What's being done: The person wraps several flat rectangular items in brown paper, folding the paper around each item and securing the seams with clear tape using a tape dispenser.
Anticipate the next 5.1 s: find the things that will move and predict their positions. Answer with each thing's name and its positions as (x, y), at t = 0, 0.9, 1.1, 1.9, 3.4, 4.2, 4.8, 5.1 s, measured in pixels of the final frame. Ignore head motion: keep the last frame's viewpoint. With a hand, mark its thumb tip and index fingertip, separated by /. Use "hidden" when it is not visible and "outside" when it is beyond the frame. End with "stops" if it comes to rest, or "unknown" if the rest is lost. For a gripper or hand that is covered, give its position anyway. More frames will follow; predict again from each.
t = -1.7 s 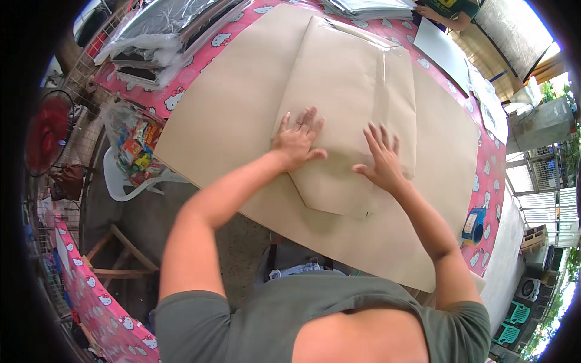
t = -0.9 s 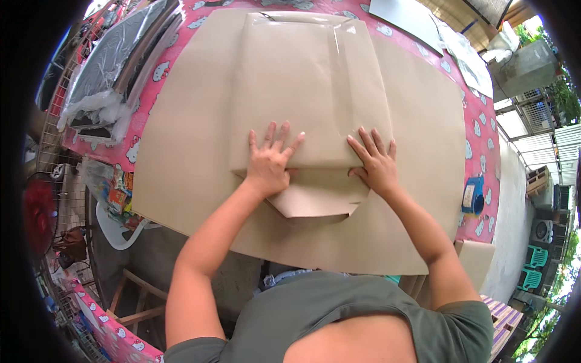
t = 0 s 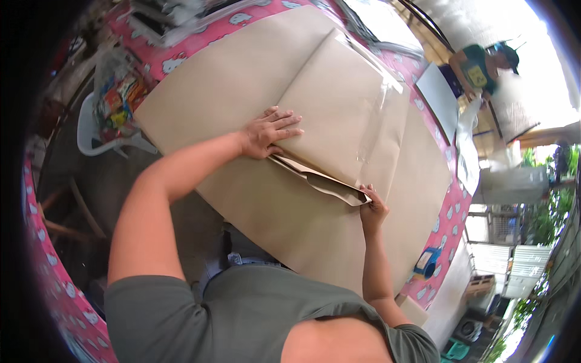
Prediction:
brown paper-wrapped package: (345, 116) (335, 118) (332, 121) (328, 123) (292, 120) (341, 106) (458, 117) (463, 98)
blue tape dispenser: (427, 263) (427, 263) (427, 263) hidden (369, 194) (423, 258) (423, 270) (423, 270)
left hand: (281, 150)/(301, 129) (299, 143)/(268, 104) (292, 142)/(261, 106) (265, 113)/(247, 80) (278, 102)/(269, 75) (255, 80)/(257, 69) outside/(287, 5) outside
right hand: (367, 198)/(364, 187) (328, 150)/(355, 130) (333, 131)/(353, 118) (413, 211)/(424, 209) (378, 197)/(369, 177) (407, 258)/(426, 254) (435, 207)/(425, 177) (462, 154)/(463, 148)

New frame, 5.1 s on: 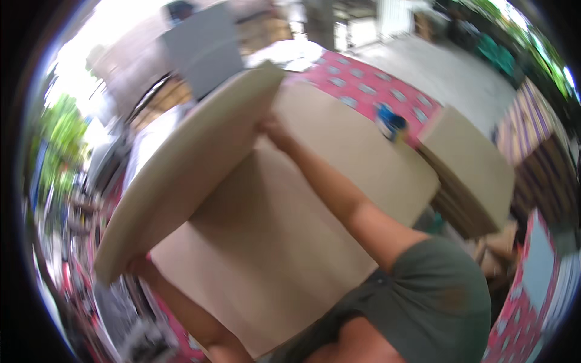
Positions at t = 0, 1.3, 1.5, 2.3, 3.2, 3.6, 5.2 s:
brown paper-wrapped package: (186, 163) (462, 163) (463, 157) (456, 177) stops
black panel in clear plastic: (118, 313) (118, 313) (118, 313) (118, 313) (121, 301) (129, 292) (177, 232)
left hand: (119, 243)/(113, 240) (440, 163)/(426, 166) (441, 162)/(431, 168) outside (107, 343)/(110, 341) (106, 305)/(113, 308) (102, 198)/(104, 175)
right hand: (254, 120)/(250, 114) (469, 129)/(476, 135) (470, 129)/(470, 132) (279, 283)/(280, 275) (134, 261)/(143, 271) (134, 255)/(142, 266) (269, 299)/(272, 291)

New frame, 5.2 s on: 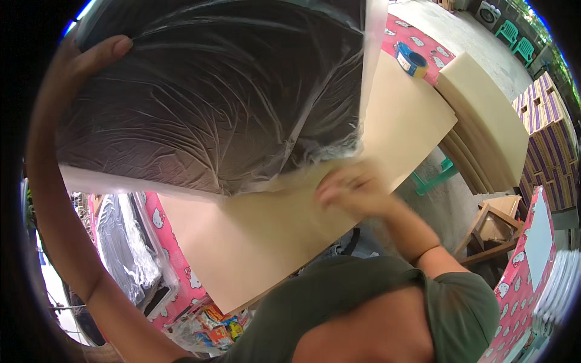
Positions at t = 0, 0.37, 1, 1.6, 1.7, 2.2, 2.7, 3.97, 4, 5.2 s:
black panel in clear plastic: (218, 91) (233, 96) (265, 100) (270, 96) (278, 87) (260, 96) (256, 105) (302, 131) (303, 129) (311, 131)
brown wrapping paper sheet: (300, 213) (300, 213) (300, 213) (300, 213) (300, 213) (300, 213) (300, 213) (300, 213) (300, 213) (391, 160)
right hand: (320, 187)/(321, 180) (341, 141)/(350, 107) (353, 45)/(369, 20) (397, 59)/(381, 34) (384, 56)/(380, 30) (358, 82)/(355, 52) (361, 79)/(359, 64) (330, 85)/(343, 80) (331, 85)/(345, 73) (448, 109)/(456, 106)

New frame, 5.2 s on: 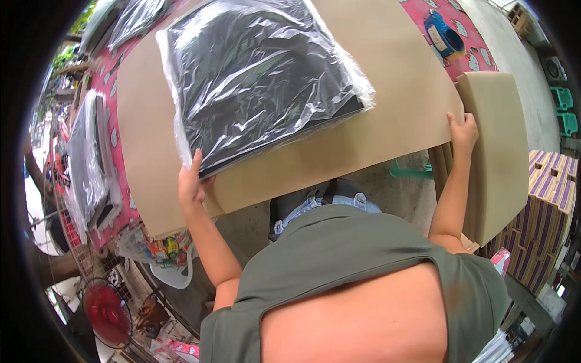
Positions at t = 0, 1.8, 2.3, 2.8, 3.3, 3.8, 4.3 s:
brown wrapping paper sheet: (336, 141) (268, 76) (278, 69) (275, 65) (284, 80) (286, 74) (279, 76)
left hand: (196, 152)/(199, 154) (191, 128)/(199, 125) (187, 74)/(206, 66) (242, 86)/(234, 67) (245, 71)/(224, 49) (263, 71)/(248, 52) (257, 62)/(257, 52)
right hand: (449, 113)/(461, 116) (315, 30)/(322, 36) outside/(309, 4) (271, 47)/(289, 20) (277, 75)/(276, 56) (270, 43)/(280, 43) (271, 61)/(284, 59)

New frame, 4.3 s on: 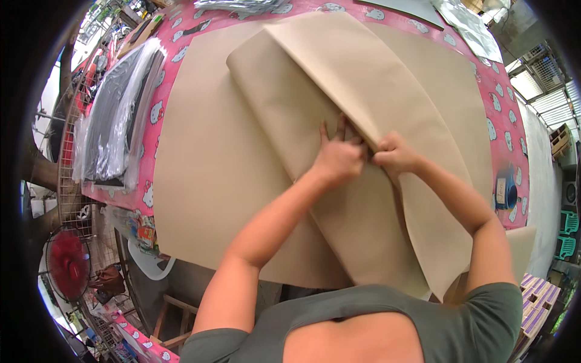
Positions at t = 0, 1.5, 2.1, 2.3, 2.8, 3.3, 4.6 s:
blue tape dispenser: (506, 190) (506, 190) (506, 190) (506, 190) (508, 183) (324, 113) (425, 229)
brown wrapping paper sheet: (354, 154) (360, 143) (380, 156) (371, 165) (371, 164) (380, 166) (332, 136)
left hand: (361, 154)/(361, 137) (379, 150)/(372, 116) (302, 67)/(290, 72) (291, 66)/(277, 69) (310, 69)/(296, 56) (318, 68)/(313, 62) (266, 58)/(262, 48)
right hand: (373, 158)/(385, 163) (377, 153)/(388, 167) (358, 151)/(366, 159) (404, 173)/(411, 170) (498, 182)/(512, 166) (325, 108)/(330, 81) (419, 260)/(458, 222)

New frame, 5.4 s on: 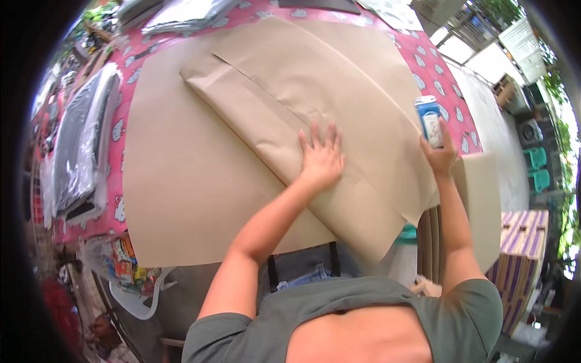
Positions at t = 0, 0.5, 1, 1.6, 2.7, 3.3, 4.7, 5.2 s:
blue tape dispenser: (430, 123) (431, 103) stops
brown wrapping paper sheet: (313, 127) (334, 131) (298, 127) (289, 120) (294, 148) (283, 150) (300, 136) (293, 137)
left hand: (339, 154)/(333, 128) (268, 186)/(261, 182) (203, 130)/(207, 131) (206, 136)/(206, 144) (271, 134)/(273, 106) (244, 190)/(262, 160) (212, 171)/(219, 185) (265, 225)/(272, 234)
right hand: (422, 136)/(440, 115) (392, 99)/(393, 96) (355, 117)/(353, 124) (358, 124)/(363, 129) (377, 203)/(403, 189) (217, 232)/(234, 208) (365, 157)/(361, 167) (360, 212)/(357, 216)

